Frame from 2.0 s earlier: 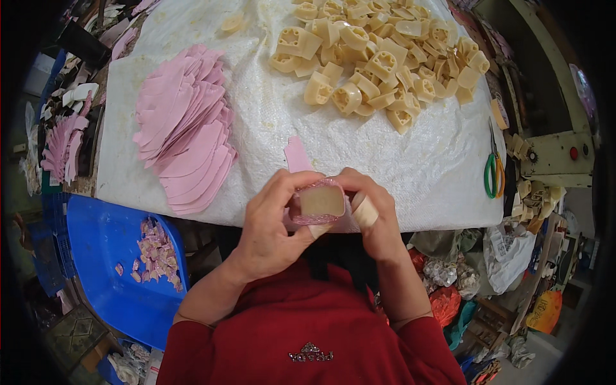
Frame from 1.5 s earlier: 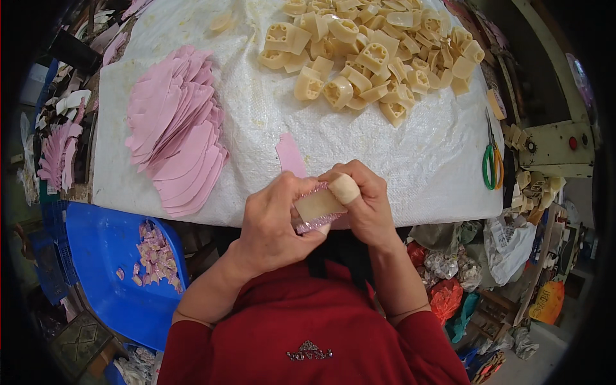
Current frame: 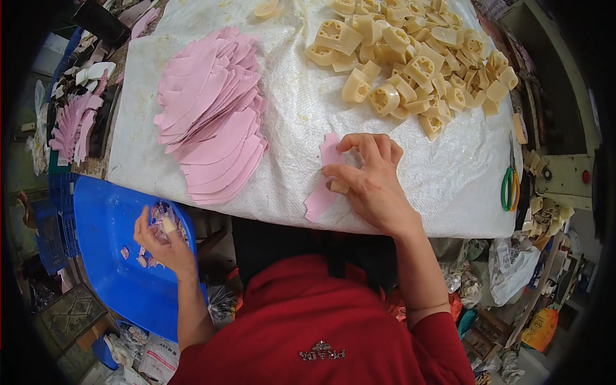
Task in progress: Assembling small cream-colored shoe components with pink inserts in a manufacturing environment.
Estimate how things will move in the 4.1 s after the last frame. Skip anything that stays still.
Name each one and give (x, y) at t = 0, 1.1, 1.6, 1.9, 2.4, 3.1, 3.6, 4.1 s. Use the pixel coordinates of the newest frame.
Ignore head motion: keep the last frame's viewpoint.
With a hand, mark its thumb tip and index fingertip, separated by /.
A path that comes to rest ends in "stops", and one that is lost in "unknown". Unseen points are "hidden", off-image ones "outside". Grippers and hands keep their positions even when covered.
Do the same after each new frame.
pink cover strip: (326, 178) (328, 163) (317, 180) (321, 180) (326, 187) (351, 180) (354, 204) (362, 173)
cream plastic heel block: (416, 106) (421, 151) (397, 186) (356, 208) (352, 204) (349, 189) (360, 214) (340, 190)
left hand: (162, 220)/(143, 212) (336, 164)/(354, 152) (323, 180)/(345, 172) (325, 189)/(355, 179) (322, 200)/(345, 183) (334, 201)/(337, 183) (356, 207)/(350, 201) (329, 204)/(335, 203)
right hand: (339, 183)/(331, 173) (420, 155)/(436, 140) (402, 196)/(413, 168) (356, 206)/(369, 199) (353, 204)/(362, 193) (356, 206)/(353, 188) (358, 219)/(355, 205) (353, 220)/(352, 199)

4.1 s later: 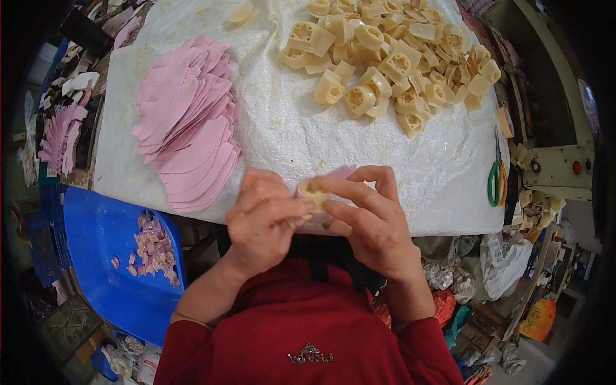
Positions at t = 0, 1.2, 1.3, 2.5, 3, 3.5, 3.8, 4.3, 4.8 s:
pink cover strip: (333, 176) (352, 232) (352, 243) (355, 214) (327, 210) (338, 256) (331, 208) (308, 196) (325, 192)
cream plastic heel block: (314, 194) (339, 222) (343, 230) (344, 209) (340, 220) (340, 236) (328, 221) (320, 197) (318, 206)
left hand: (306, 208)/(310, 207) (324, 223)/(319, 227) (325, 227)/(319, 234) (335, 217)/(332, 212) (323, 220)/(337, 173) (324, 229)/(333, 169) (316, 211)/(321, 169) (287, 190)/(328, 161) (300, 186)/(330, 188)
right hand: (331, 223)/(327, 202) (352, 220)/(341, 191) (349, 228)/(340, 196) (361, 228)/(357, 202) (337, 234)/(351, 194) (338, 203)/(321, 202) (340, 216)/(314, 199) (347, 207)/(324, 175) (339, 222)/(336, 208)

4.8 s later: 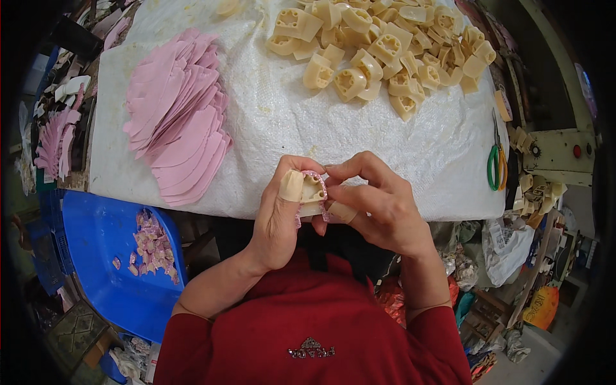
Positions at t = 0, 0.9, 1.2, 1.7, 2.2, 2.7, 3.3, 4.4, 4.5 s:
pink cover strip: (316, 177) (315, 174) (315, 200) (326, 211) (329, 182) (172, 200) hidden hidden hidden
cream plastic heel block: (310, 192) (317, 182) (315, 183) (320, 196) (318, 187) (172, 211) hidden hidden hidden
pink cover strip: hidden hidden hidden hidden hidden hidden (189, 148) (268, 153) (269, 155)
cream plastic heel block: (349, 83) (349, 83) (349, 83) (349, 83) (349, 83) (349, 83) (349, 83) (334, 126) (333, 130)
left hand: (289, 172)/(322, 174) (339, 234)/(304, 132) (311, 203)/(318, 160) (319, 206)/(319, 172) (325, 190)/(308, 170) (190, 215)/(160, 200) (196, 193)/(189, 172) (257, 154)/(286, 140) (258, 155)/(286, 140)
right hand: (333, 208)/(328, 193) (321, 187)/(323, 164) (349, 171)/(328, 162) (336, 176)/(326, 172) (331, 173)/(317, 164) (259, 157)/(242, 142) (229, 139)/(208, 138) (349, 133)/(337, 106) (347, 141)/(335, 115)

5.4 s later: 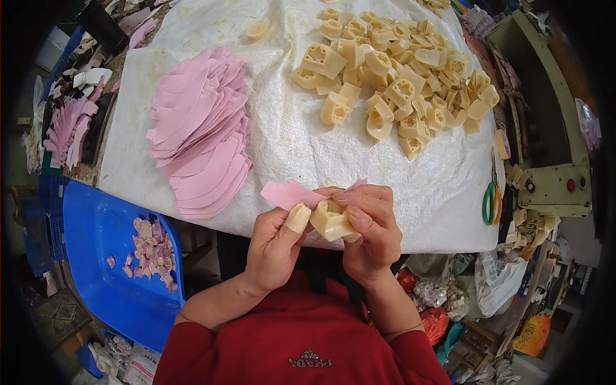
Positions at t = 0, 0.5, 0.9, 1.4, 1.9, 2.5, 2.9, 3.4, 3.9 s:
pink cover strip: (300, 195) (303, 194) (310, 207) (326, 217) (336, 217) (348, 215) (342, 236) (350, 250) (342, 210)
cream plastic heel block: (332, 220) (332, 211) (327, 206) (341, 218) (332, 225) (331, 232) (338, 223) (342, 240) (329, 212)
left hand: (298, 209)/(327, 198) (302, 214)/(320, 188) (306, 215)/(311, 201) (325, 223)/(326, 211) (328, 229)/(324, 228) (321, 244)/(318, 239) (325, 235)/(326, 234) (330, 239)/(321, 244) (323, 215)/(317, 199)
right hand: (338, 221)/(349, 210) (340, 212)/(344, 203) (345, 222)/(337, 203) (342, 232)/(339, 217) (337, 234)/(334, 219) (370, 220)/(350, 210) (357, 225)/(336, 209) (348, 242)/(339, 206) (347, 217)/(339, 189)

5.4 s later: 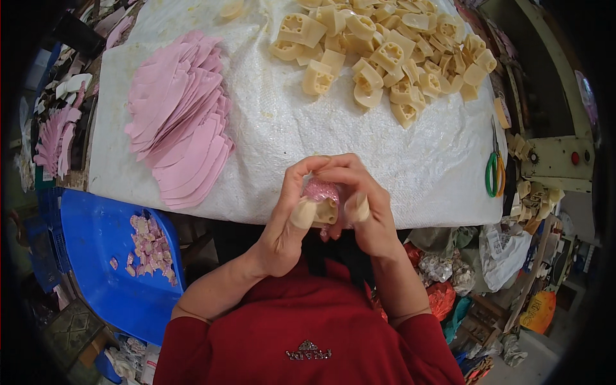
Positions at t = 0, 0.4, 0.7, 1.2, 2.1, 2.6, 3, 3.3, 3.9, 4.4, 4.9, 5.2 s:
pink cover strip: (322, 191) (316, 195) (303, 182) (318, 180) (323, 216) (318, 210) (241, 207) hidden hidden hidden hidden hidden
cream plastic heel block: (324, 209) (321, 209) (313, 192) (317, 188) (316, 202) (312, 196) (228, 207) hidden hidden hidden hidden hidden
pink cover strip: hidden hidden hidden hidden hidden hidden hidden hidden (219, 132) (265, 151) (262, 169) (266, 170)
cream plastic heel block: (318, 79) (318, 79) (318, 79) (318, 79) (318, 79) (318, 79) (318, 79) (318, 79) (318, 79) (319, 80) (325, 108) (330, 131)
cream plastic heel block: (333, 61) (333, 61) (333, 61) (333, 61) (333, 61) (333, 61) (333, 61) (333, 61) (333, 61) (332, 61) (322, 116) (298, 128)
left hand: (312, 202)/(323, 160) (312, 209)/(313, 158) (309, 194)/(302, 148) (342, 244)/(306, 153) (334, 206)/(317, 178) (320, 187)/(302, 173) (249, 208)/(209, 186) (128, 243)/(105, 236) (211, 217)/(203, 198) (260, 152)/(284, 129) (246, 169)/(278, 150) (249, 172)/(284, 157)
right hand: (336, 201)/(322, 175) (322, 199)/(303, 184) (330, 203)/(305, 168) (312, 203)/(319, 176) (343, 182)/(320, 178) (323, 188)/(305, 172) (286, 175)/(274, 150) (240, 155)/(212, 142) (269, 136)/(258, 130) (324, 95)/(334, 85) (345, 132)/(343, 124) (354, 139)/(354, 127)

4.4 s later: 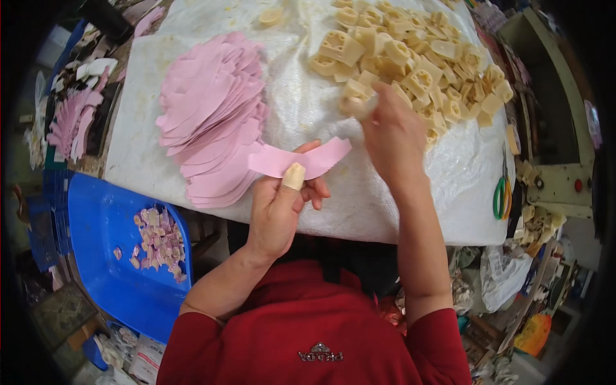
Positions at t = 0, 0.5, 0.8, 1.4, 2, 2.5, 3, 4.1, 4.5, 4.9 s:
pink cover strip: (299, 162) (295, 178) (300, 180) (328, 185) (331, 195) (339, 195) (339, 200) (344, 178) (371, 209) (363, 224)
cream plastic heel block: (354, 99) (362, 127) (367, 150) (378, 212) (368, 215) (358, 200) (359, 197) (327, 195) (360, 221) (359, 208)
cream plastic heel block: (367, 82) (355, 134) (332, 143) stops
left hand: (297, 162)/(317, 142) (282, 177)/(310, 162) (284, 180)/(316, 169) (333, 199)/(360, 183) (331, 214)/(355, 190) (331, 204)/(337, 191) (337, 212)/(343, 193) (317, 204)/(319, 205) (342, 232)/(347, 231) (344, 216)/(347, 217)
right hand: (356, 113)/(366, 104) (372, 150)/(371, 142) (379, 157)/(380, 145) (374, 217)/(392, 198) (361, 213)/(378, 205) (365, 214)/(367, 202) (356, 206)/(360, 193) (361, 229)/(368, 213) (395, 216)/(373, 207) (376, 216)/(359, 198)

